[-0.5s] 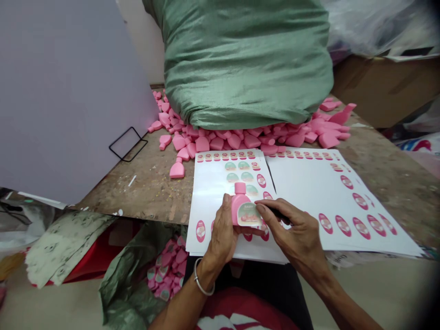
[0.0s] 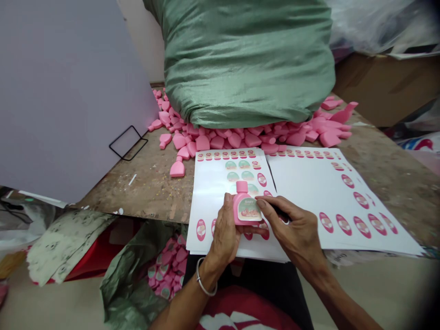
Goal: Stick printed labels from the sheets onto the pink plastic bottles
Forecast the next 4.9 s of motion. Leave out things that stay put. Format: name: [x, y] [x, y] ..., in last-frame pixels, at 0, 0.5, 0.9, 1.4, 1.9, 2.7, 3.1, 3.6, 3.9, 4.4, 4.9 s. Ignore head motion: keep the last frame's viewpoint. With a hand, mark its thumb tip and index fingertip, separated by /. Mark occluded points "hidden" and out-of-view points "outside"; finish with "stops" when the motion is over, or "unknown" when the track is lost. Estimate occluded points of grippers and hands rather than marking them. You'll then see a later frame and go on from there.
pink plastic bottle: [245, 205] [245, 205] [241, 210] [168, 186] stops
pink plastic bottle: hidden hidden hidden [274, 146] [265, 197] [243, 193] [240, 191] [239, 190] [238, 190] [243, 209] [175, 189]
black tweezers: [279, 212] [277, 212] [282, 195] [289, 147] [284, 182] [270, 188] [281, 186] [271, 196] [268, 195] [257, 180] [243, 134]
green printed label: [249, 209] [248, 208] [243, 213] [173, 187] hidden hidden hidden hidden hidden hidden hidden
green printed label: hidden hidden hidden hidden hidden [256, 184] [257, 183] [241, 192] [239, 191] [244, 208] hidden
left hand: [228, 194]/[245, 198] [228, 192]/[247, 196] [257, 214]/[253, 205] [180, 186]/[170, 183] [269, 200]/[274, 190] [251, 184]/[250, 187] [241, 179]/[246, 185] [224, 176]/[247, 180] [223, 176]/[248, 181] [249, 209]/[249, 198] [208, 170]/[205, 162]
right hand: [260, 203]/[256, 201] [257, 202]/[254, 200] [257, 202]/[264, 185] [280, 153]/[283, 145] [277, 186]/[276, 188] [264, 188]/[265, 188] [268, 184]/[273, 186] [252, 191]/[248, 187] [250, 191]/[247, 186] [246, 183]/[248, 167] [232, 139]/[238, 143]

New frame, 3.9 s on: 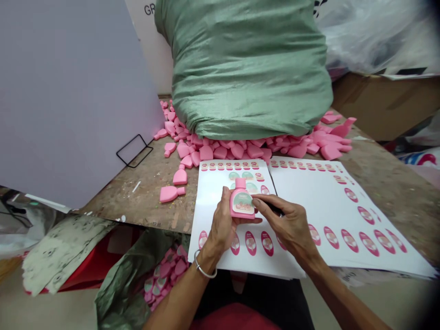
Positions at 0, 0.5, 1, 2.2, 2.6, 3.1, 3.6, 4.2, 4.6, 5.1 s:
pink plastic bottle: [241, 201] [247, 220] [180, 197] stops
pink plastic bottle: hidden hidden [239, 146] [225, 198] [229, 200] [228, 199] [207, 197] [163, 172] stops
black tweezers: [272, 207] [261, 191] [246, 145] [266, 194] [256, 199] [256, 199] [266, 164] [255, 185] [249, 184] [250, 185]
green printed label: [243, 203] [248, 219] hidden hidden hidden hidden hidden hidden hidden hidden
green printed label: hidden hidden [239, 198] [244, 198] [231, 202] [230, 202] [209, 201] [163, 171] stops
left hand: [227, 186]/[251, 192] [253, 221]/[252, 209] [212, 180]/[209, 172] [224, 189]/[232, 195] [217, 187]/[236, 193] [223, 189]/[236, 192] [213, 199]/[211, 193] [233, 176]/[233, 181] [236, 181]/[234, 185] [234, 181]/[234, 185]
right hand: [254, 202]/[251, 198] [250, 194]/[251, 178] [235, 150]/[241, 154] [249, 192]/[255, 196] [238, 195]/[235, 195] [238, 196]/[235, 194] [247, 167]/[256, 161] [246, 185]/[245, 183] [249, 183]/[249, 186] [249, 182]/[250, 186]

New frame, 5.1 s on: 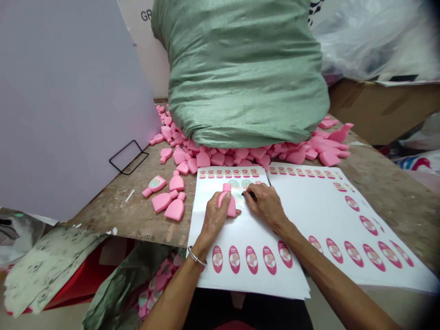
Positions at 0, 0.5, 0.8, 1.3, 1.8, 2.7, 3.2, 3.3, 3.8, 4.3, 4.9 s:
pink plastic bottle: [228, 202] [227, 199] [231, 199] [228, 200] [196, 200] [147, 201] stops
black tweezers: [249, 194] [261, 195] [258, 201] [250, 198] [255, 195] [261, 191] stops
green printed label: [238, 196] [241, 194] [232, 202] [229, 202] [191, 201] [145, 200] stops
left hand: [232, 192]/[232, 195] [224, 189]/[230, 195] [217, 187]/[235, 192] [235, 200]/[237, 195] [189, 196]/[179, 184] [255, 192]/[249, 193] [253, 191]/[249, 194] [253, 192]/[249, 194] [252, 191]/[248, 193] stops
right hand: [248, 192]/[249, 196] [248, 191]/[252, 192] [241, 198]/[238, 196] [237, 199]/[239, 190] [237, 161]/[246, 163] [262, 191]/[262, 192] [261, 190]/[261, 193] [261, 191]/[262, 193] [261, 189]/[261, 192] stops

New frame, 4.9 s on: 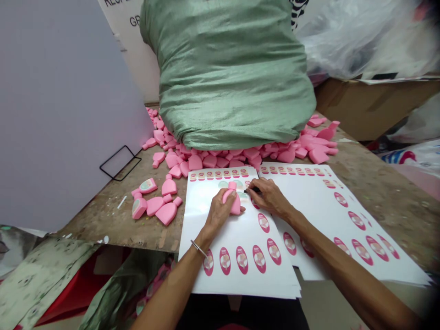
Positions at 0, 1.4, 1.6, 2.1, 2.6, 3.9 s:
pink plastic bottle: [232, 200] [227, 198] [224, 201] [220, 205] [213, 207] [218, 214]
black tweezers: [253, 190] [264, 189] [254, 200] [249, 201] [242, 187] [253, 190]
green printed label: [243, 194] [241, 191] [227, 204] [222, 207] [214, 210] [220, 217]
left hand: [238, 190]/[236, 192] [218, 183]/[231, 189] [213, 183]/[231, 190] [219, 192]/[228, 194] [228, 218]/[226, 198] [236, 219]/[231, 205]
right hand: [248, 190]/[250, 192] [248, 187]/[252, 190] [235, 200]/[234, 196] [229, 201]/[231, 197] [228, 188]/[229, 182] [237, 200]/[244, 184]

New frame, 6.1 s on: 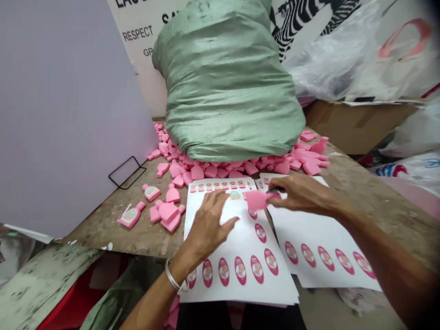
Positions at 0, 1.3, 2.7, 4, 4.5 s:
pink plastic bottle: [259, 200] [236, 203] [231, 204] [150, 201] [142, 222]
pink plastic bottle: hidden hidden hidden [257, 171] [214, 209]
black tweezers: [276, 190] [252, 198] [257, 203] [266, 172] [241, 196]
green printed label: [236, 195] [245, 203] [233, 205] hidden hidden
left hand: [240, 221]/[239, 204] [243, 196]/[240, 199] [222, 188]/[240, 199] [164, 191]/[154, 186] [219, 199]/[216, 202]
right hand: [269, 198]/[271, 197] [251, 197]/[252, 199] [240, 201]/[238, 199] [252, 177]/[262, 175] [238, 196]/[238, 198]

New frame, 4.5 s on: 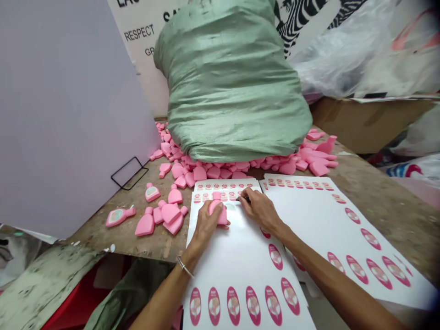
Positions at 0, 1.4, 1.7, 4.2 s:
pink plastic bottle: [152, 192] [152, 192] [152, 192] [140, 192]
pink plastic bottle: [119, 216] [119, 216] [119, 216] [106, 213]
pink plastic bottle: [218, 211] [222, 210] [221, 209] [156, 246]
black tweezers: [245, 197] [244, 210] [243, 210] hidden
green printed label: [152, 192] [152, 192] [152, 192] [140, 191]
green printed label: [116, 215] [116, 215] [116, 215] [100, 212]
green printed label: [231, 207] [221, 213] [221, 213] hidden
left hand: [223, 200]/[220, 203] [208, 196]/[228, 201] [207, 196]/[225, 198] [140, 181]/[149, 181]
right hand: [242, 197]/[243, 199] [230, 208]/[228, 207] [229, 208]/[226, 207] [169, 196]/[165, 189]

